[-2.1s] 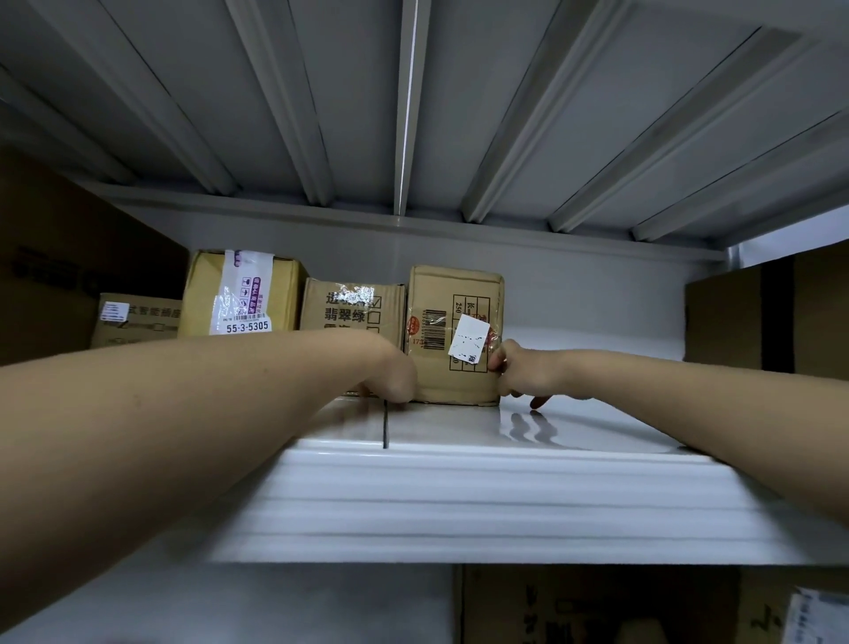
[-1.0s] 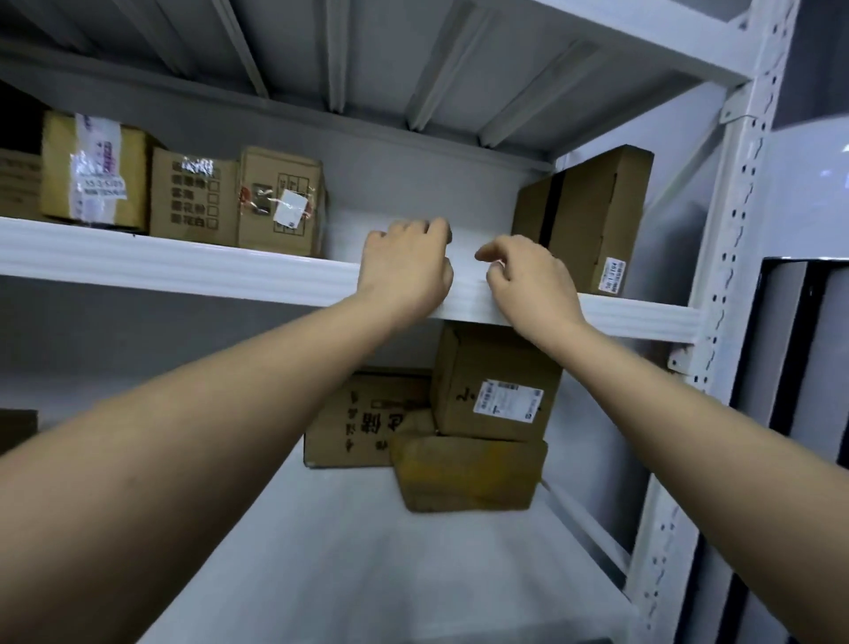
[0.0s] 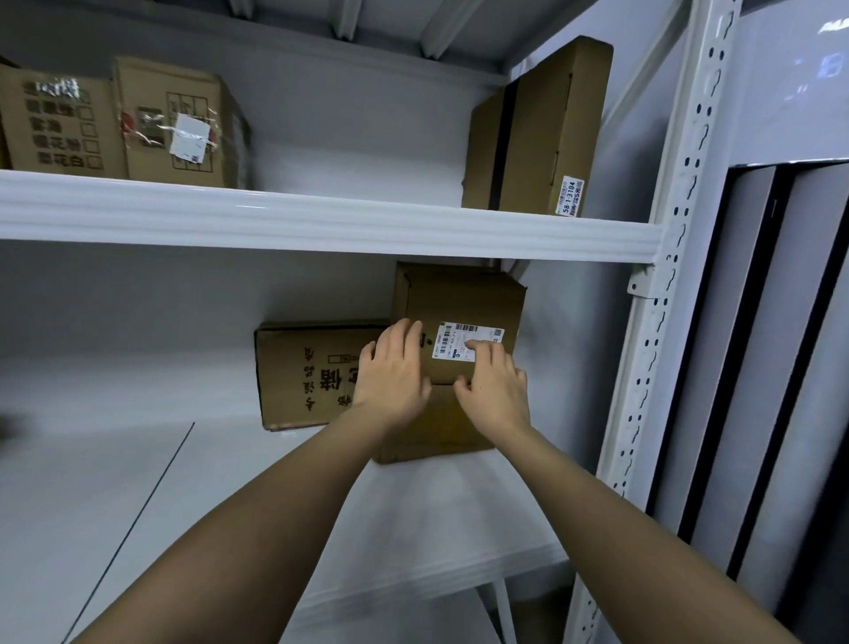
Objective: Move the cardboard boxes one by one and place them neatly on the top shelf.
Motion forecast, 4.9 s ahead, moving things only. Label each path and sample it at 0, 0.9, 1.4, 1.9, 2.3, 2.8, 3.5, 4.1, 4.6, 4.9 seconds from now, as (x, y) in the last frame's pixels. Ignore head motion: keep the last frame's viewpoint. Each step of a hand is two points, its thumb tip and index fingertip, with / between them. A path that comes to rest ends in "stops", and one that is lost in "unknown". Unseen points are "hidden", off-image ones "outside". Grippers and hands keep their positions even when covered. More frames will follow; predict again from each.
brown cardboard box with 3090 label: (458, 319) (464, 322) (473, 314) (461, 321) (389, 332) (297, 351) (287, 415) (257, 456) (256, 482) (256, 499)
left hand: (428, 369)/(417, 315) (438, 321)/(400, 307) (413, 295)/(405, 299) (377, 316)/(393, 321) (288, 342)/(324, 344) (163, 369)/(203, 365) (182, 400)/(205, 410) (200, 401)/(167, 409) (164, 431)/(180, 457) (203, 432)/(185, 415)
right hand: (458, 369)/(469, 335) (496, 337)/(515, 320) (512, 323)/(522, 303) (532, 344)/(527, 326) (493, 352)/(476, 349) (412, 378)/(396, 372) (373, 380)/(387, 361) (375, 412)/(343, 433) (303, 461)/(384, 428) (328, 457)/(397, 448)

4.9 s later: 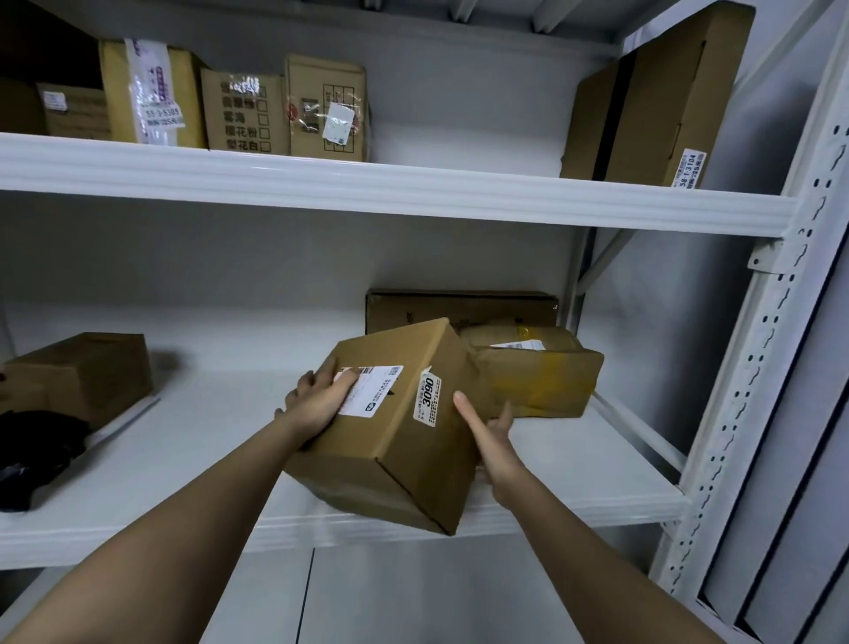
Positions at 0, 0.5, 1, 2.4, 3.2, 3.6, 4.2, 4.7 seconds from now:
brown cardboard box with 3090 label: (391, 422) (400, 430) (412, 418) hidden outside (469, 43) (481, 100) (465, 106)
left hand: (353, 365)/(333, 352) (322, 379)/(305, 395) (374, 380)/(339, 370) outside (439, 31)/(411, 15) (447, 65)/(398, 71) (425, 108)/(384, 98) (379, 47)/(368, 21)
right hand: (454, 393)/(502, 397) (469, 394)/(491, 405) (490, 391)/(490, 389) outside (586, 103)/(585, 104) (561, 116)/(558, 137) (523, 122)/(537, 112) (482, 104)/(496, 67)

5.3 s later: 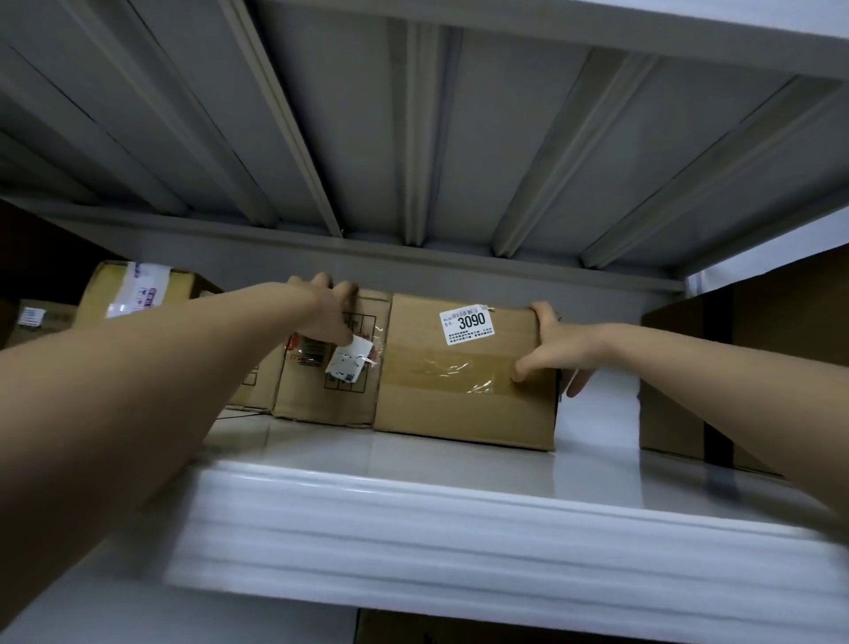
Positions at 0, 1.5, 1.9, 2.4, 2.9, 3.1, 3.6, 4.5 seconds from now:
left hand: (349, 338)/(352, 280) (371, 368)/(365, 319) (475, 348)/(470, 328) (610, 351)/(583, 366) outside outside outside outside
right hand: (511, 377)/(517, 314) (522, 404)/(520, 388) (571, 370)/(570, 382) (717, 375)/(697, 395) outside outside outside outside

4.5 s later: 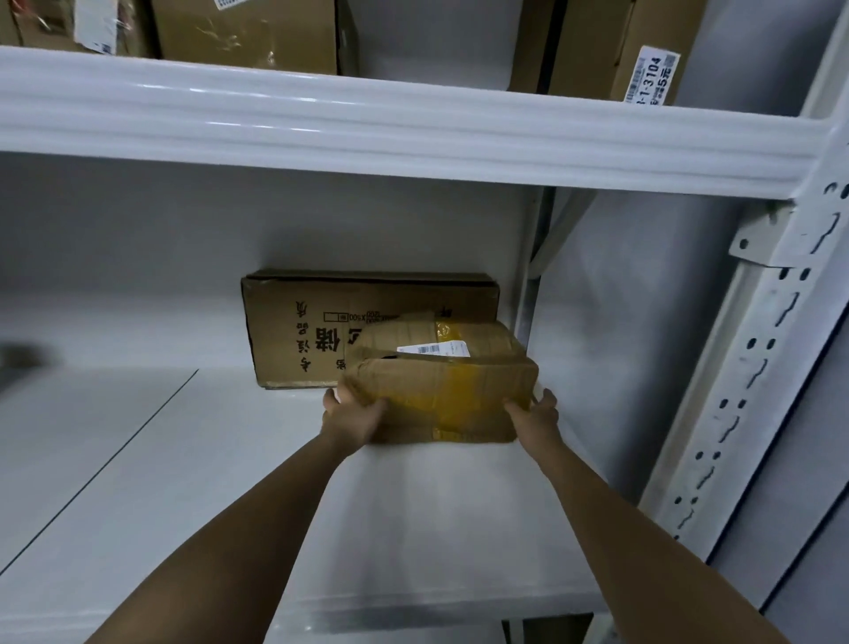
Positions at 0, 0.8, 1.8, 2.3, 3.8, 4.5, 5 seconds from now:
dented yellow-taped box marked 7936: (440, 382) (461, 385) (457, 348) (425, 347) (380, 376) (408, 386) (447, 367)
left hand: (387, 394)/(342, 373) (375, 384)/(367, 346) (387, 406)/(381, 326) (293, 346)/(277, 339) (248, 395)/(261, 390) (286, 350)/(320, 361) (259, 390)/(254, 340)
right hand: (502, 396)/(542, 386) (558, 370)/(553, 381) (542, 394)/(513, 392) (533, 362)/(506, 352) (447, 342)/(417, 356) (440, 365)/(419, 369) (546, 397)/(493, 384)

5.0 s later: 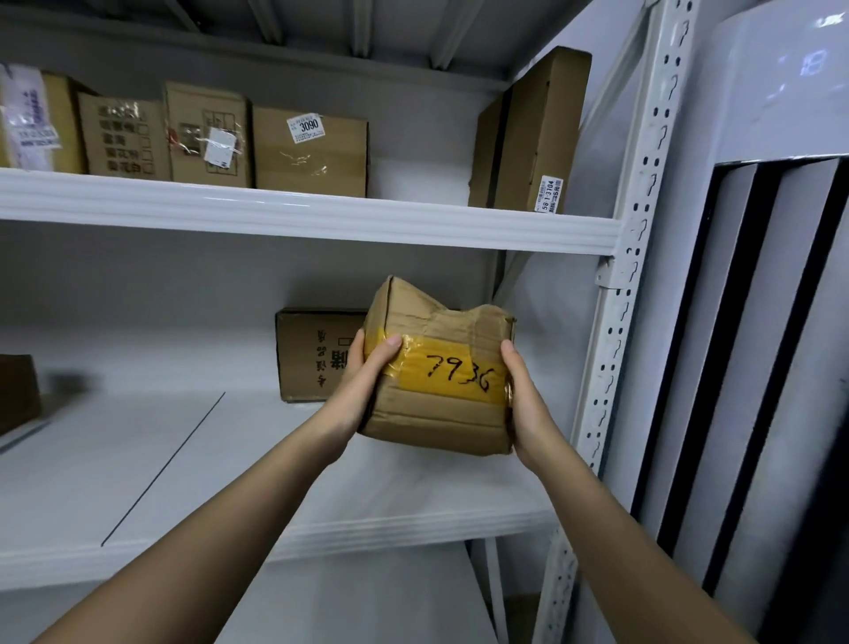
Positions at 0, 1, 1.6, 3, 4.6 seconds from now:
dented yellow-taped box marked 7936: (438, 368) (448, 186) (370, 77) (453, 142) (416, 158)
left hand: (375, 336)/(346, 328) (286, 57)/(382, 109) outside/(300, 13) (421, 105)/(403, 147) (391, 201)/(379, 208)
right hand: (499, 341)/(474, 346) outside outside (476, 97)/(493, 116) (448, 206)/(446, 212)

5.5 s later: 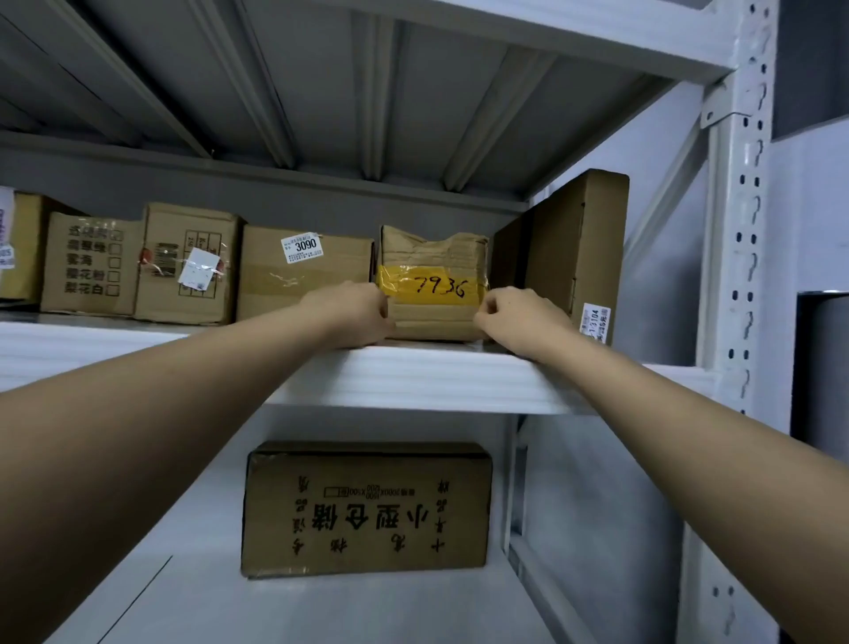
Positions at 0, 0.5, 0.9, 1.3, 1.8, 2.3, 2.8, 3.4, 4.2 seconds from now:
left hand: (391, 317)/(377, 332) (345, 371)/(360, 347) (249, 591)/(276, 536) outside/(251, 622) (337, 617)/(314, 558) (378, 554)/(345, 508) (306, 469)/(262, 453) (278, 455)/(236, 468) (248, 449)/(217, 463)
right hand: (476, 310)/(476, 323) (438, 353)/(437, 335) (381, 553)/(386, 522) outside (444, 623)/(464, 581) (454, 547)/(474, 521) (464, 474)/(497, 456) (467, 478)/(492, 470) (501, 464)/(507, 481)

